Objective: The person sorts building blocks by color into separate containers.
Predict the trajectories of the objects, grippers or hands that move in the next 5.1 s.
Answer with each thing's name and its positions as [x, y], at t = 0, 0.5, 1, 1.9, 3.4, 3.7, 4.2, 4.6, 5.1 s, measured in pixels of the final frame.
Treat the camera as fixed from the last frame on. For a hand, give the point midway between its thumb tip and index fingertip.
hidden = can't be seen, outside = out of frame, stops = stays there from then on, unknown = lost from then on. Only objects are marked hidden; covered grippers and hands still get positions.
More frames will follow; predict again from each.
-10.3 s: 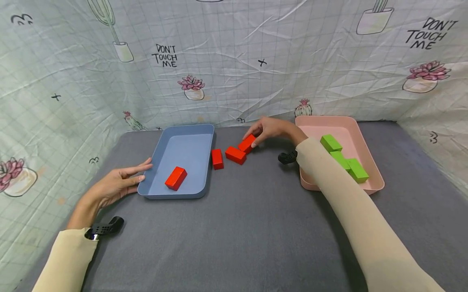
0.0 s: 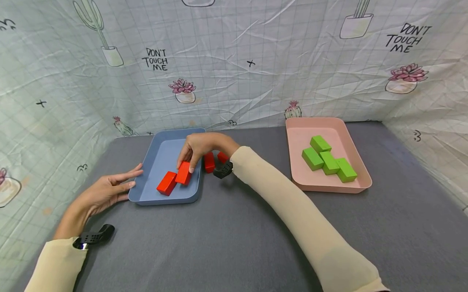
red rectangular block: [167, 183] [163, 183] [158, 184] stops
red rectangular block: [184, 173] [177, 173] stops
right hand: [181, 170] [174, 171] [169, 173] [185, 160] [230, 156] [229, 157] [227, 160] [226, 160] [223, 164]

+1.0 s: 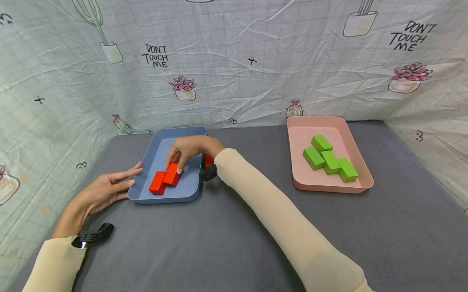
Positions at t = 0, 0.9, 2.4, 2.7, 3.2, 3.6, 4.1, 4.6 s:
right hand: [169, 172] [185, 158] [231, 155] [230, 156] [227, 158] [226, 159] [224, 163] [227, 160]

